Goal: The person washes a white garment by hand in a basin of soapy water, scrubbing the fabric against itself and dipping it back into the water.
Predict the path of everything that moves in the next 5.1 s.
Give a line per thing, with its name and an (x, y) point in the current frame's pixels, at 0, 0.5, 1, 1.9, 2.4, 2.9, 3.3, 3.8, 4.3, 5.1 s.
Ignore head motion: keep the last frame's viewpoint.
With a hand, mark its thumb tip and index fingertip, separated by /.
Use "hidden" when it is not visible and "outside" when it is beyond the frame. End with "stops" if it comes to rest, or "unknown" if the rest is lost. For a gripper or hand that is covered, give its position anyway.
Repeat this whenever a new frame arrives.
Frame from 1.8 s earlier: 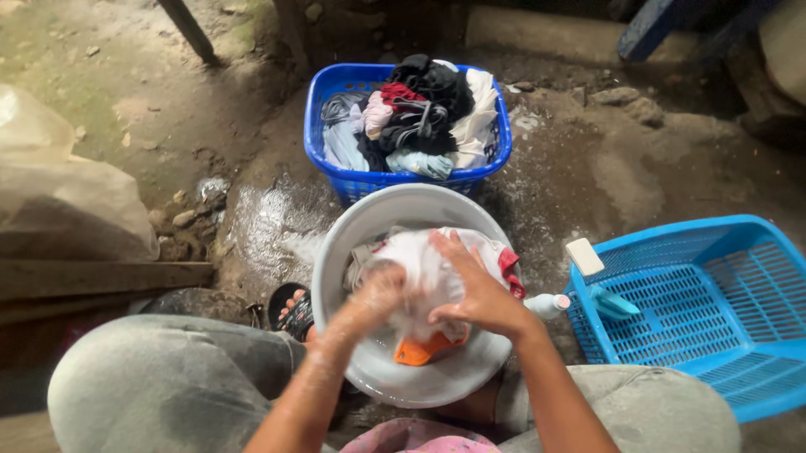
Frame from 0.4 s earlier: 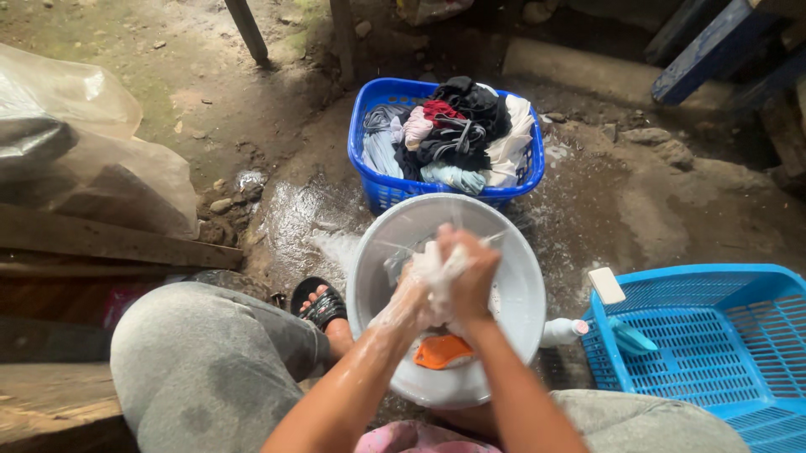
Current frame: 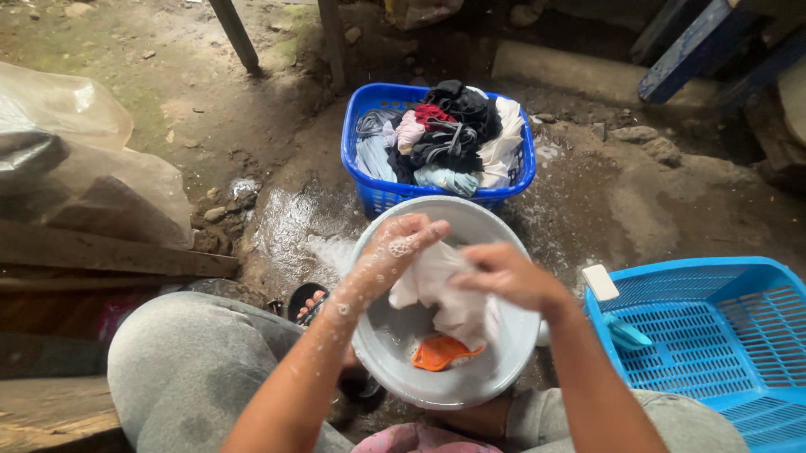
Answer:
white garment with red print: (443, 287) (433, 276) (447, 287) (482, 256) (482, 255) (504, 245) (496, 223) (468, 247) (417, 267) (454, 277)
left hand: (436, 229)/(433, 245) (374, 190)/(394, 204) (435, 241)/(457, 257) (375, 169)/(453, 180) (476, 278)/(474, 274) (527, 211)/(528, 211) (503, 100)/(541, 139) (393, 197)/(419, 176) (438, 255)/(453, 258) (453, 248)/(448, 235)
right hand: (463, 271)/(459, 264) (507, 300)/(492, 275) (443, 212)/(447, 243) (494, 211)/(493, 210) (513, 152)/(500, 172) (554, 104)/(554, 99) (545, 239)/(533, 223) (575, 241)/(573, 233) (435, 271)/(445, 271) (496, 250)/(498, 240)

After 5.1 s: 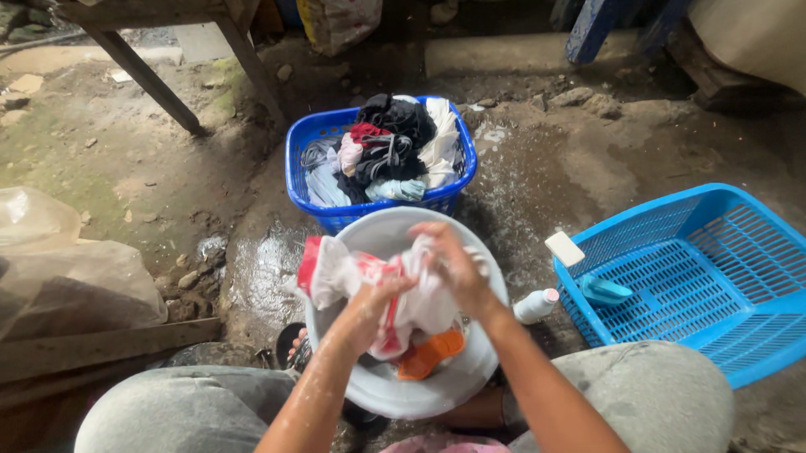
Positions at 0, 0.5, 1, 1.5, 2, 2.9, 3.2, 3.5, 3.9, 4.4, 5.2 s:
white garment with red print: (397, 292) (388, 303) (400, 305) (379, 299) (393, 305) (378, 282) (388, 283) (396, 290) (397, 293) (413, 293) (397, 294)
left hand: (388, 264)/(388, 252) (366, 255)/(397, 260) (390, 287)/(404, 289) (342, 268)/(358, 262) (384, 274)/(404, 278) (339, 262)/(353, 252) (310, 249)/(356, 249) (390, 279)/(403, 280) (347, 273)/(370, 269) (360, 292)/(360, 284) (412, 312)/(410, 323)
right hand: (427, 256)/(429, 245) (348, 332)/(361, 296) (376, 301)/(393, 277) (396, 297)/(402, 269) (366, 275)/(379, 261) (414, 301)/(399, 281) (434, 272)/(425, 250) (366, 277)/(369, 276) (457, 251)/(448, 247) (494, 242)/(496, 223) (436, 333)/(418, 281)

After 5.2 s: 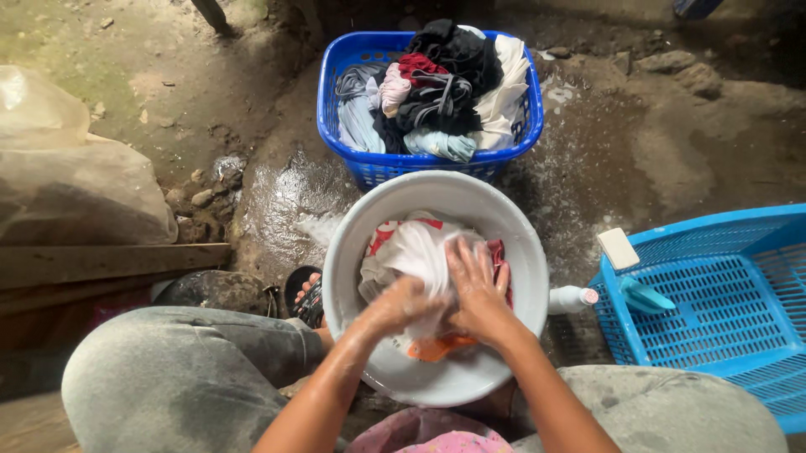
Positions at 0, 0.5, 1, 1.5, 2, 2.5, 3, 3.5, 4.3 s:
white garment with red print: (426, 264) (439, 268) (453, 269) (447, 283) (436, 277) (416, 205) (422, 225) (389, 267) (448, 257)
left hand: (442, 291)/(434, 299) (419, 235)/(445, 245) (436, 304)/(433, 291) (416, 220)/(440, 238) (463, 278)/(461, 263) (358, 134)/(411, 111) (315, 190)/(335, 164) (416, 242)/(424, 242) (359, 176)/(419, 180)
right hand: (460, 312)/(451, 253) (398, 250)/(410, 265) (487, 232)/(474, 221) (377, 288)/(392, 279) (442, 187)/(452, 156) (538, 229)/(531, 224) (572, 238)/(566, 222) (404, 254)/(413, 260) (525, 205)/(520, 188)

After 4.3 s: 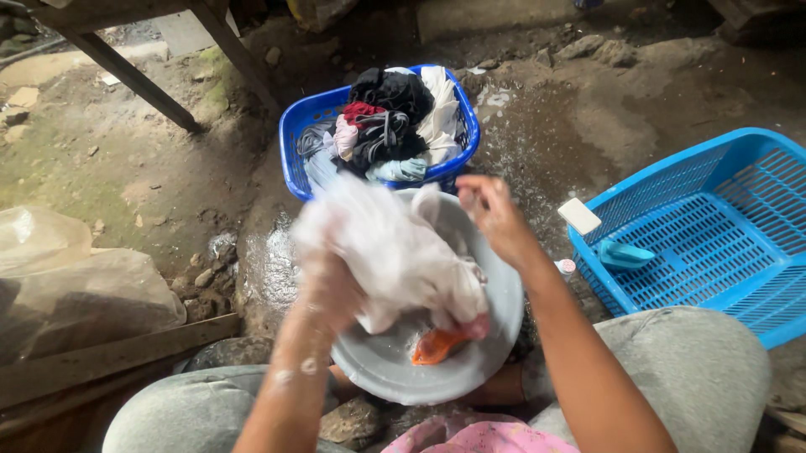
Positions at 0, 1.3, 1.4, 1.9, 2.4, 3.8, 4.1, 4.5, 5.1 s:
white garment with red print: (397, 258) (403, 278) (402, 275) (408, 285) (410, 287) (403, 284) (400, 278) (393, 272) (390, 277)
left hand: (299, 209)/(360, 203) (348, 257)/(372, 263) (306, 260)/(341, 258) (367, 287)/(371, 291) (382, 343)/(389, 314) (395, 275)/(407, 276) (344, 255)/(359, 257) (398, 295)/(381, 292) (392, 285)/(395, 282)
right hand: (461, 202)/(458, 189) (458, 235)/(448, 242) (512, 200)/(497, 226) (491, 254)/(492, 255) (450, 290)/(463, 266) (357, 304)/(366, 311) (458, 227)/(464, 224) (415, 317)/(407, 308) (396, 274)/(389, 279)

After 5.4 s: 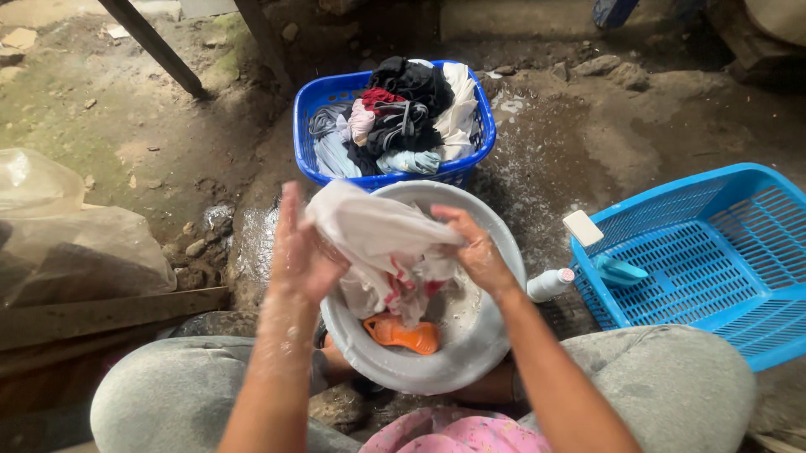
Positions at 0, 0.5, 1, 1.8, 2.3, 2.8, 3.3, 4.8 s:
white garment with red print: (384, 245) (408, 257) (433, 223) (410, 242) (399, 194) (418, 222) (424, 281) (400, 261)
left hand: (323, 194)/(363, 196) (401, 232)/(409, 239) (401, 270)/(411, 259) (420, 252)/(426, 245) (349, 135)/(372, 107) (357, 203)/(364, 162) (393, 233)/(417, 245) (334, 235)/(348, 230)
right hand: (423, 245)/(426, 216) (386, 247)/(388, 229) (468, 159)/(455, 160) (379, 174)/(384, 173) (489, 186)/(491, 184) (523, 198)/(522, 191) (392, 285)/(397, 261) (465, 255)/(451, 239)

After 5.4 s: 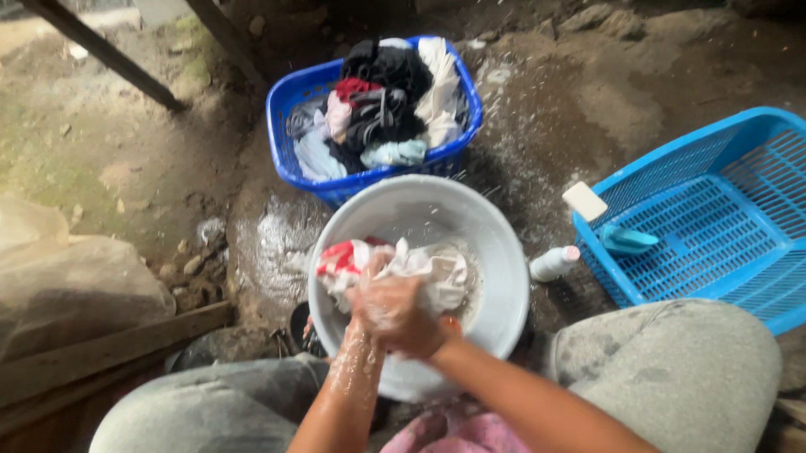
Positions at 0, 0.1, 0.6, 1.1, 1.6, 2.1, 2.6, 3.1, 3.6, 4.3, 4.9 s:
white garment with red print: (393, 277) (394, 274) (431, 281) (417, 286) (408, 281) (394, 282) (384, 269) (355, 255) (377, 271) (377, 271) (396, 276)
left hand: (381, 251)/(391, 270) (353, 256)/(368, 268) (354, 282)/(372, 278) (358, 284)/(375, 276) (395, 278)/(407, 266) (387, 255)/(408, 257) (326, 238)/(363, 232) (283, 236)/(328, 221) (383, 256)/(412, 257) (280, 261)/(343, 236) (382, 253)/(416, 252)
right hand: (383, 281)/(383, 282) (425, 264)/(418, 262) (533, 218)/(537, 211) (473, 270)/(456, 261) (430, 299)/(427, 259) (361, 293)/(363, 270) (424, 200)/(431, 194) (444, 269)/(431, 247) (365, 247)/(372, 248) (458, 268)/(439, 253) (363, 251)/(369, 255)

